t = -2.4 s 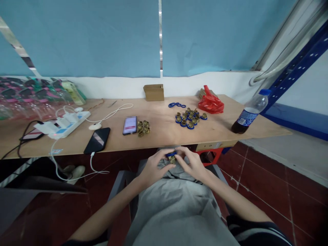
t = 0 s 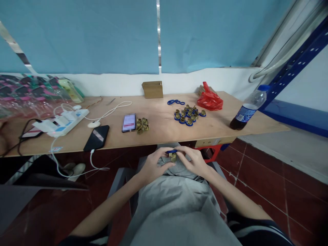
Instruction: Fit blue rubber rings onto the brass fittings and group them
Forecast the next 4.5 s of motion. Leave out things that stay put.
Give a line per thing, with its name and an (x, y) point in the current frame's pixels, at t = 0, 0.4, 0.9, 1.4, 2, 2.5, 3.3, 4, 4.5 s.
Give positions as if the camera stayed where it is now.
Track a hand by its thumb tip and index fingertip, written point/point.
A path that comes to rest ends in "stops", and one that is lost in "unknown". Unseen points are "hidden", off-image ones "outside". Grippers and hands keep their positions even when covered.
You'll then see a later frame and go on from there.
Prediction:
brass fitting with blue ring: (172, 155) (168, 154) (167, 153) (171, 154) (170, 143) (169, 136) (169, 143) (171, 143) (183, 130)
left hand: (172, 163)/(172, 150) (172, 160)/(168, 150) (172, 161)/(169, 149) (173, 158)/(174, 151) (173, 150)/(172, 142) (172, 143)/(170, 134) (169, 150)/(170, 138) (170, 149)/(171, 139) (168, 144)/(172, 137)
right hand: (179, 154)/(174, 150) (175, 161)/(172, 153) (177, 159)/(172, 152) (175, 154)/(175, 151) (175, 144)/(175, 141) (173, 137)/(173, 134) (173, 149)/(173, 144) (176, 142)/(177, 144) (186, 129)/(187, 131)

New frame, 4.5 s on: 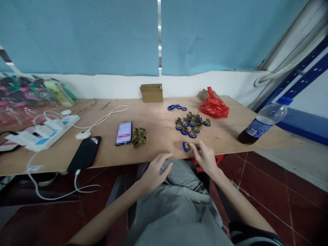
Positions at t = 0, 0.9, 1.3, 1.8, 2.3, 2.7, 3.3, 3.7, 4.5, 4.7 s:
brass fitting with blue ring: (187, 147) (206, 136) stops
blue rubber ring: hidden (170, 106) (169, 105) (168, 104) (172, 151) (174, 180) (178, 215) (179, 204) (176, 180) (175, 188)
brass fitting: hidden hidden hidden hidden hidden (162, 159) (167, 172) (174, 177) (174, 168) (173, 170)
left hand: (170, 164)/(174, 155) (170, 161)/(175, 159) (169, 161)/(175, 158) (162, 151)/(166, 149) (152, 146)/(155, 140) (163, 160)/(163, 151) (173, 181)/(171, 166) (176, 188)/(176, 171) (172, 171)/(175, 160) (171, 173)/(171, 158)

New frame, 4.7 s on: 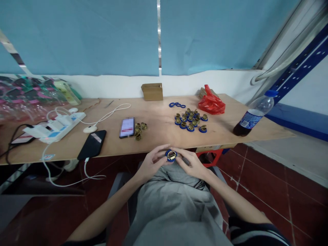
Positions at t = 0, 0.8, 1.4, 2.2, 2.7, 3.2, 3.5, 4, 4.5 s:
blue rubber ring: (171, 155) (177, 173) (174, 155) (170, 140) (169, 141) (170, 147) (170, 146) (171, 145) (169, 147)
brass fitting: (171, 156) (174, 164) (173, 157) (171, 150) (169, 151) (170, 154) stops
left hand: (169, 157)/(170, 146) (173, 166)/(176, 157) (172, 160)/(174, 152) (168, 148)/(171, 148) (168, 148)/(168, 148) (166, 152)/(168, 150) (168, 154)/(169, 150) (168, 153)/(169, 153) (164, 152)/(166, 154)
right hand: (177, 158)/(169, 149) (180, 165)/(171, 158) (178, 157)/(170, 152) (175, 147)/(171, 144) (174, 149)/(172, 150) (175, 152)/(171, 151) stops

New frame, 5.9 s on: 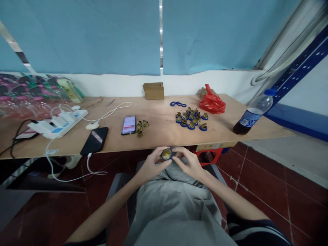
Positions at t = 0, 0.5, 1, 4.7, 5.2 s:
blue rubber ring: (167, 154) (167, 151) (166, 145) stops
brass fitting: (167, 154) (167, 151) (166, 145) stops
left hand: (170, 161)/(170, 151) (171, 157)/(168, 148) (169, 149)/(168, 141) stops
right hand: (174, 158)/(172, 152) (173, 152)/(170, 148) (173, 143)/(171, 143) (175, 111)/(175, 110) (174, 111)/(175, 110)

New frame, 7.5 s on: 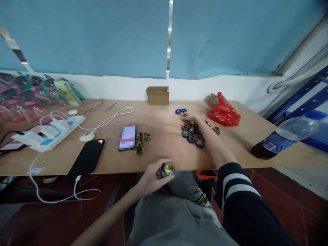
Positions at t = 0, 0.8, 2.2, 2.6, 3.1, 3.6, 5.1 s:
blue rubber ring: (169, 168) (169, 168) (170, 173) (170, 173) (169, 173) (172, 174) (172, 177)
brass fitting: (169, 168) (169, 168) (170, 173) (170, 173) (170, 173) (170, 176) (169, 177)
left hand: (171, 176)/(172, 163) (172, 176)/(172, 162) (175, 181)/(174, 167) (174, 180)/(174, 167) (174, 179)/(172, 168) (166, 178)/(172, 173) (167, 181)/(171, 182)
right hand: (180, 120)/(180, 118) (178, 164)/(185, 168) (176, 169)/(177, 176) (175, 170)/(177, 177) (171, 174)/(176, 181) (172, 181)/(175, 188) (172, 186)/(173, 195)

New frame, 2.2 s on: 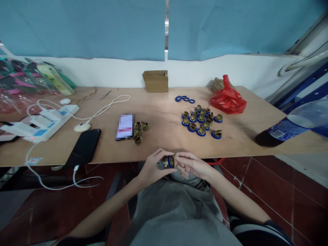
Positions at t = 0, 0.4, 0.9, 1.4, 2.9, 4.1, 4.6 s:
left hand: (175, 170)/(174, 156) (174, 169)/(173, 157) (173, 168)/(172, 158) (165, 167)/(172, 163) (167, 170)/(170, 172) (170, 168)/(167, 167) (171, 167)/(169, 162)
right hand: (176, 159)/(177, 165) (175, 160)/(177, 166) (171, 163)/(176, 170) (172, 171)/(175, 177) (172, 175)/(173, 183) (172, 177)/(169, 172) (176, 172)/(173, 171)

